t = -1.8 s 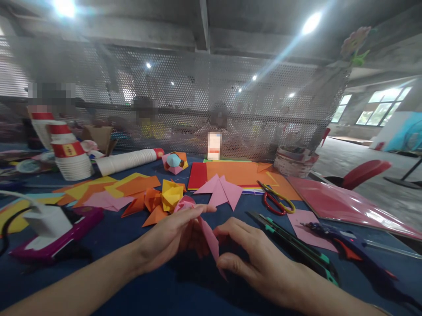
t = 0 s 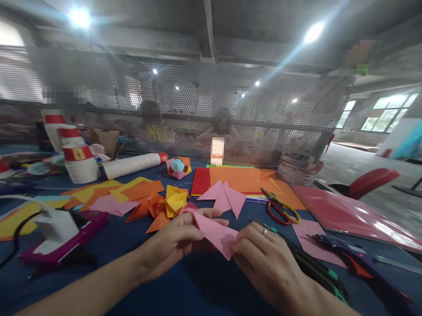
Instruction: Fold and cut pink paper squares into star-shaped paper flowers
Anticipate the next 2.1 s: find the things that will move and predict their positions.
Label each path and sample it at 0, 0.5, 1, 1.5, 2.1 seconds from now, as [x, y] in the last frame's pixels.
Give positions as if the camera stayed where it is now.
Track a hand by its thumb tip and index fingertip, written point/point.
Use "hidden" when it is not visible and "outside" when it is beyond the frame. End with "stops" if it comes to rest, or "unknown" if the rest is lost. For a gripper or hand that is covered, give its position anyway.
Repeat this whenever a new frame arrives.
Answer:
pink paper square: [216, 233] [216, 234] [212, 250] [196, 254] [201, 268]
left hand: [207, 233]/[220, 211] [204, 223]/[220, 214] [207, 221]/[214, 224] [212, 211]/[206, 227] [220, 241]/[218, 234]
right hand: [238, 245]/[238, 259] [237, 244]/[236, 255] [222, 273]/[225, 259] [220, 285]/[214, 243] [226, 264]/[209, 271]

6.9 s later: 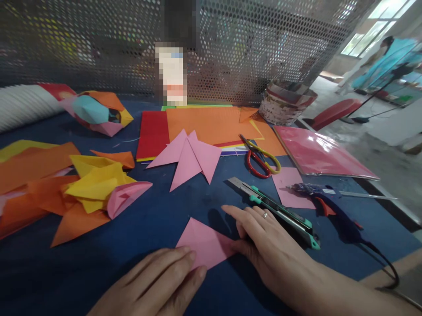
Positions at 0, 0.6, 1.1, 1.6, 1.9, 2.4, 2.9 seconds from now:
pink paper square: [206, 245] [197, 242] [189, 253] [191, 252] [195, 248] [196, 253] [197, 256]
left hand: [183, 292]/[204, 272] [173, 295]/[199, 275] unknown
right hand: [236, 237]/[223, 213] [226, 282]/[213, 289] [231, 279]/[205, 276] [224, 298]/[196, 282] [222, 299]/[212, 289] [255, 284]/[222, 266] [276, 263]/[246, 261]

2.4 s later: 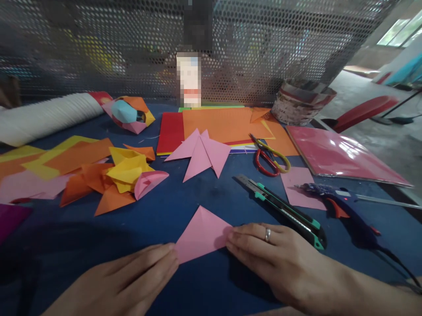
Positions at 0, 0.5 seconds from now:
left hand: [158, 296]/[180, 274] [141, 310]/[168, 274]
right hand: [253, 264]/[225, 248] [275, 251]/[248, 247]

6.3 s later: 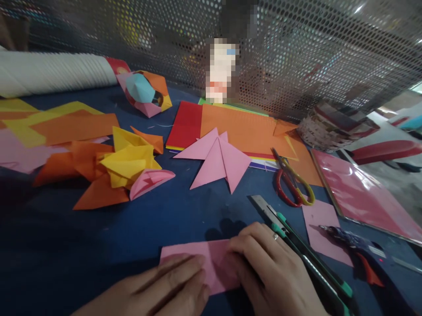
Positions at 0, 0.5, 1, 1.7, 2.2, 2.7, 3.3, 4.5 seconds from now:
pink paper square: [211, 265] [203, 257] [206, 275] [194, 269] [189, 273] [197, 275] [190, 277] [196, 272]
right hand: [243, 251]/[230, 258] [220, 272]/[212, 281] [253, 279]/[235, 271] [218, 277]/[212, 290] [213, 273]/[216, 285] [217, 274]/[218, 288] [216, 279]/[216, 290] [222, 289]/[223, 296]

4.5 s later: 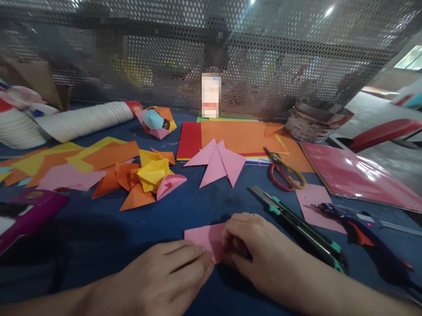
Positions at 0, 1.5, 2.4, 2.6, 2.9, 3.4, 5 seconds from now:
pink paper square: [210, 240] [213, 244] [196, 266] [195, 259] [192, 262] [205, 253] [210, 249]
left hand: [200, 294]/[217, 276] [154, 265]/[175, 268] [191, 249]/[206, 216] [191, 234]/[195, 202] [187, 236]/[197, 201] [182, 245]/[198, 244] [193, 243]/[200, 221]
right hand: [232, 253]/[233, 254] [224, 254]/[218, 213] [227, 272]/[209, 287] [231, 248]/[217, 258] [226, 275]/[216, 293] [235, 251]/[220, 256] [228, 238]/[241, 248]

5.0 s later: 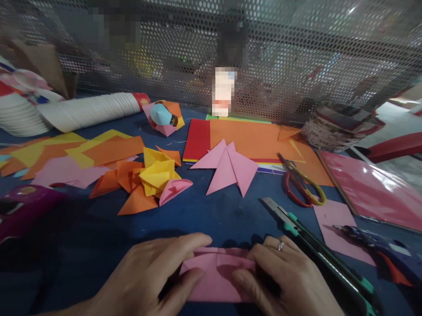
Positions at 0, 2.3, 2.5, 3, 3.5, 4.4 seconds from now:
pink paper square: [218, 276] [217, 263] [218, 266] [217, 273] [222, 282] [220, 284]
right hand: [239, 263]/[253, 276] [242, 268]/[231, 288] [243, 301]/[227, 308] outside outside outside

